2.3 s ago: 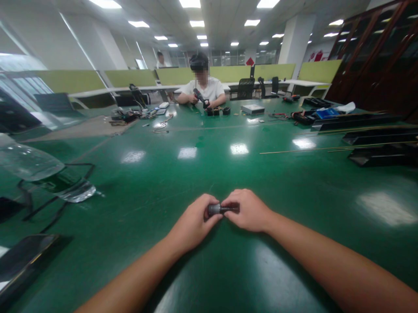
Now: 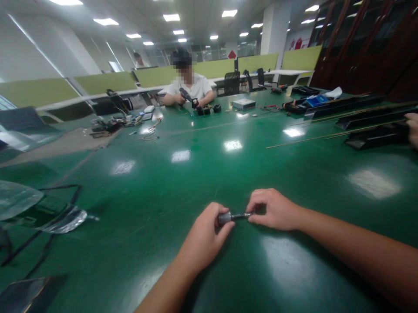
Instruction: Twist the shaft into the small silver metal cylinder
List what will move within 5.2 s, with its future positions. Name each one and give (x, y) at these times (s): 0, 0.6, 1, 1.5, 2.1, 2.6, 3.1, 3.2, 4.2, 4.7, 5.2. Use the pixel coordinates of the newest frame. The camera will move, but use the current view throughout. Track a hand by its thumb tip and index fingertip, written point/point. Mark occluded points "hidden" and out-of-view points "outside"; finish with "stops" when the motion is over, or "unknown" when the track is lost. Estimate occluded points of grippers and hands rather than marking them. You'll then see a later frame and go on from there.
small dark ring nut: (250, 214) (259, 212) (257, 209) (252, 209) (238, 212) (238, 212) (237, 212) (237, 212) (239, 212) (248, 206) (243, 208)
left hand: (231, 223)/(229, 215) (232, 225)/(230, 216) (231, 224)/(231, 215) (231, 221)/(231, 215) (238, 219)/(235, 215) (237, 219)/(231, 213) (236, 218)/(230, 214) (236, 218)/(230, 215) (229, 220)/(222, 216) stops
right hand: (251, 219)/(249, 216) (261, 215)/(260, 213) (260, 214)/(258, 210) (252, 214)/(250, 210) (242, 216)/(237, 214) (242, 214)/(235, 213) (242, 215)/(237, 214) (242, 215)/(237, 214) (242, 216)/(240, 213) (250, 211)/(248, 208) (244, 214)/(242, 209)

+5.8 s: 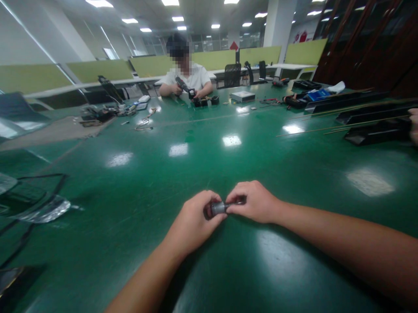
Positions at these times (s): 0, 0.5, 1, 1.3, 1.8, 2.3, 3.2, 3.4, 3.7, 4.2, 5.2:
small dark ring nut: (226, 207) (226, 206) (226, 207) (226, 207) (228, 207) (233, 205) (242, 199) (240, 201) (230, 206) stops
right hand: (229, 211)/(226, 207) (230, 209)/(224, 207) (229, 212)/(225, 209) (231, 211)/(226, 208) (232, 212)/(227, 207) (237, 209)/(235, 206) (244, 205)/(242, 201) (242, 207)/(240, 203) (233, 210)/(231, 207) (231, 208)/(227, 205) (234, 209)/(231, 207)

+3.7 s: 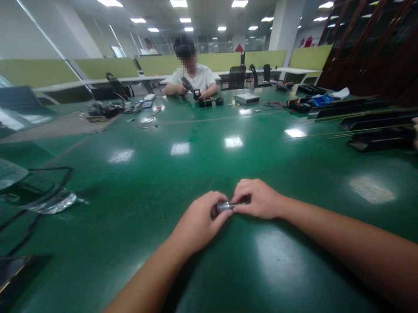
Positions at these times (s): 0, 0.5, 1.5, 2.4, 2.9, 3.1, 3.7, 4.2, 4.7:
small dark ring nut: (233, 205) (231, 204) (231, 205) (239, 202) (244, 199) (238, 201) (231, 203) stops
left hand: (229, 213)/(228, 206) (228, 212)/(227, 207) (227, 213)/(222, 207) (224, 214)/(219, 209) (223, 214)/(218, 209) (224, 214)/(219, 209) (228, 212)/(227, 204) (229, 212)/(224, 207) (229, 212)/(223, 208)
right hand: (235, 210)/(233, 206) (233, 208)/(230, 205) (236, 208)/(233, 207) (242, 206)/(241, 204) (246, 205)/(245, 201) (240, 207)/(239, 203) (234, 209)/(229, 205) (237, 207)/(230, 206) (238, 208)/(231, 206)

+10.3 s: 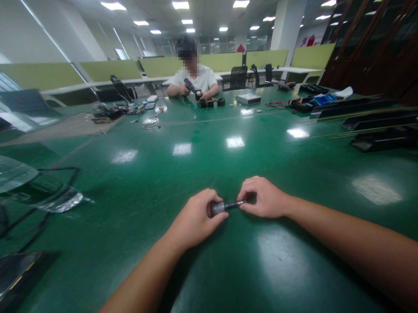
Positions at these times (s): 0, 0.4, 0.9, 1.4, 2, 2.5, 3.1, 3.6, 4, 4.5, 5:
small dark ring nut: (239, 203) (242, 202) (246, 201) (233, 206) (233, 205) (233, 205) (234, 205) (236, 204) (239, 203) (245, 201) (231, 208)
left hand: (225, 214)/(221, 208) (225, 215)/(221, 208) (225, 215)/(221, 208) (231, 217)/(232, 203) (230, 213)/(227, 207) (228, 214)/(225, 206) (225, 215)/(222, 207) (224, 215)/(220, 209) (223, 215)/(220, 209) (224, 215)/(220, 210) (229, 216)/(227, 209)
right hand: (243, 206)/(242, 205) (247, 205)/(244, 204) (249, 204)/(247, 202) (235, 210)/(232, 206) (235, 209)/(233, 207) (237, 210)/(234, 207) (238, 209)/(236, 207) (241, 207)/(239, 205) (243, 206)/(242, 204) (248, 205)/(247, 202) (235, 211)/(233, 208)

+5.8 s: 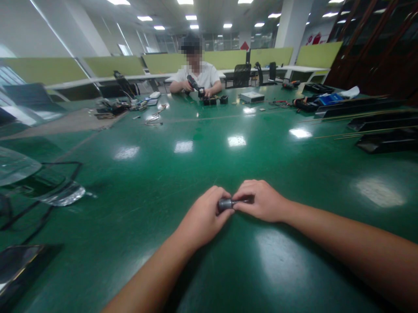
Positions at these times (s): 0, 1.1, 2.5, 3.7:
small dark ring nut: (234, 203) (236, 204) (244, 198) (237, 201)
left hand: (231, 210)/(231, 203) (228, 212)/(226, 205) (222, 211)/(219, 204) (225, 211)/(223, 204)
right hand: (235, 208)/(232, 204) (240, 208)/(234, 206) (247, 201)/(243, 199) (240, 204)/(235, 202)

